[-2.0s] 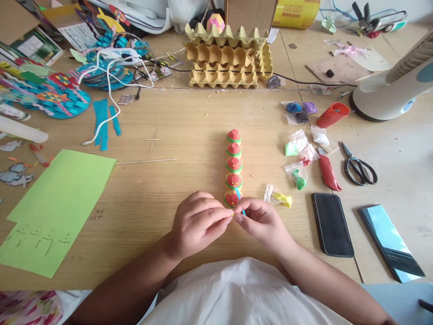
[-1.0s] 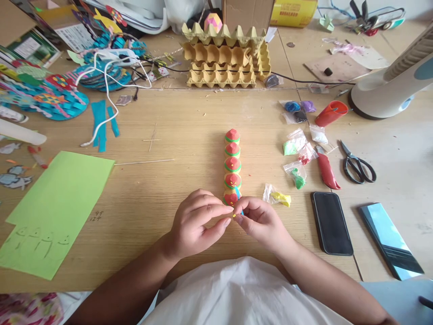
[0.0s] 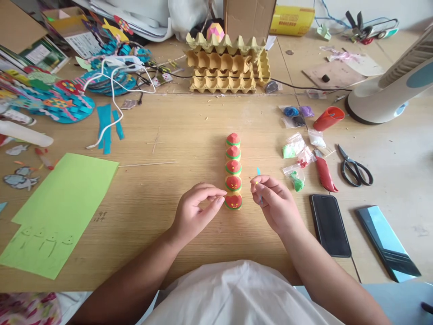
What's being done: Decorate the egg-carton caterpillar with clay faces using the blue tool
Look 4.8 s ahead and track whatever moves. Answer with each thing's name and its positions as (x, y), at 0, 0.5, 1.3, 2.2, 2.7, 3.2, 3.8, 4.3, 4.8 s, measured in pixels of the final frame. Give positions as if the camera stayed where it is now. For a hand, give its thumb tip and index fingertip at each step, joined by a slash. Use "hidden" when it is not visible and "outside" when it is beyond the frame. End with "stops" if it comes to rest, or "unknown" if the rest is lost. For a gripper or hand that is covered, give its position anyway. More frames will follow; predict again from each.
blue sculpting tool: (260, 188) (251, 167) (248, 164) (246, 166) (248, 164) (250, 163) (251, 172) (248, 184) (261, 165)
tiny yellow clay piece: (251, 179) (241, 168) (236, 170) (237, 170) (237, 170) (238, 170) hidden hidden hidden
left hand: (223, 195)/(227, 192) (224, 169)/(227, 165) (233, 166)/(237, 157) (235, 166)/(237, 159) (234, 166)/(237, 157) (231, 165)/(235, 157) (243, 176)/(241, 163) (242, 182)/(243, 182) (211, 155)/(212, 153)
right hand: (256, 180)/(255, 182) (243, 164)/(245, 169) (240, 166)/(242, 170) (239, 166)/(242, 170) (240, 166)/(244, 170) (240, 166)/(243, 169) (248, 165)/(250, 171) (244, 175)/(244, 183) (260, 158)/(256, 153)

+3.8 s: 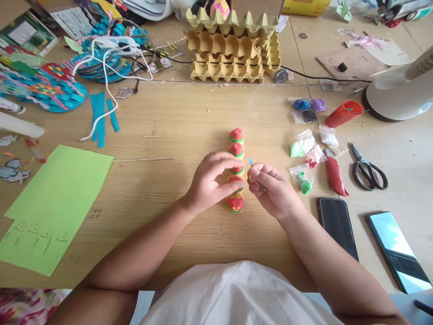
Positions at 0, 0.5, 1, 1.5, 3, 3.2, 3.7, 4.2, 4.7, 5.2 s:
blue sculpting tool: (256, 173) (252, 188) (267, 166) (265, 163) (262, 168) (261, 170) (263, 173) stops
left hand: (246, 178)/(245, 164) (245, 185)/(248, 186) (212, 152)/(213, 150) (224, 166)/(225, 163) (229, 157)/(223, 171) (229, 157)/(221, 172) stops
right hand: (253, 166)/(255, 173) (249, 179)/(248, 186) (266, 158)/(261, 152) (271, 154)/(262, 158) (261, 162)/(255, 163) (262, 163)/(257, 165) (261, 167)/(259, 168) stops

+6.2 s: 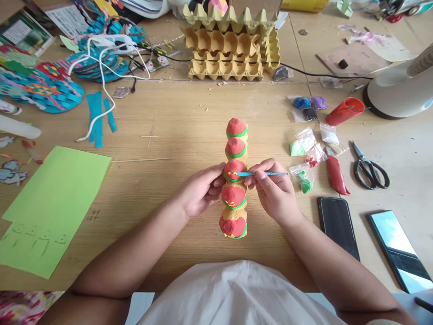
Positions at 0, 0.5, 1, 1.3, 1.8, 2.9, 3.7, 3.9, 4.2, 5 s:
blue sculpting tool: (263, 174) (262, 174) (264, 171) (267, 174) (263, 177) (259, 180) (275, 162) (278, 159) (269, 169) (275, 170)
right hand: (260, 167)/(256, 169) (259, 167)/(255, 169) (266, 163)/(260, 166) (250, 176)/(251, 173) (249, 177)/(246, 176) (249, 178)/(246, 179) (276, 166)/(270, 172) (274, 159)/(271, 168) (264, 166)/(258, 169) (276, 160)/(263, 169)

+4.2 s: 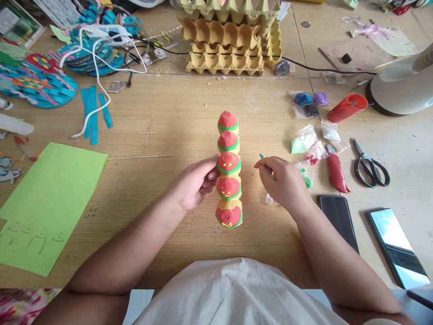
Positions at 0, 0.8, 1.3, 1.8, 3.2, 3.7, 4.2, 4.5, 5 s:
red and green egg-carton caterpillar: (229, 166) (234, 173) (238, 177) stops
blue sculpting tool: (269, 167) (276, 168) (271, 175) stops
left hand: (223, 152)/(212, 169) (227, 157)/(215, 175) (231, 159)/(218, 178) stops
right hand: (264, 164)/(258, 166) (277, 158)/(263, 167) (271, 164)/(261, 182) (273, 164)/(263, 183) (276, 160)/(265, 178) (273, 161)/(265, 181) (274, 160)/(266, 181) (272, 161)/(265, 180) (275, 159)/(268, 180)

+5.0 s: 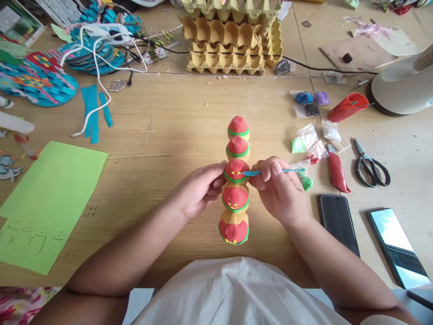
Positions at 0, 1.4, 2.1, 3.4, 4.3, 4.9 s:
blue sculpting tool: (273, 172) (262, 181) (263, 180) (267, 167) (284, 154) (271, 167)
right hand: (276, 157)/(268, 178) (252, 174)/(245, 175) (251, 171)/(248, 175) (258, 162)/(259, 167) (278, 148)/(268, 146) (258, 168)/(255, 164)

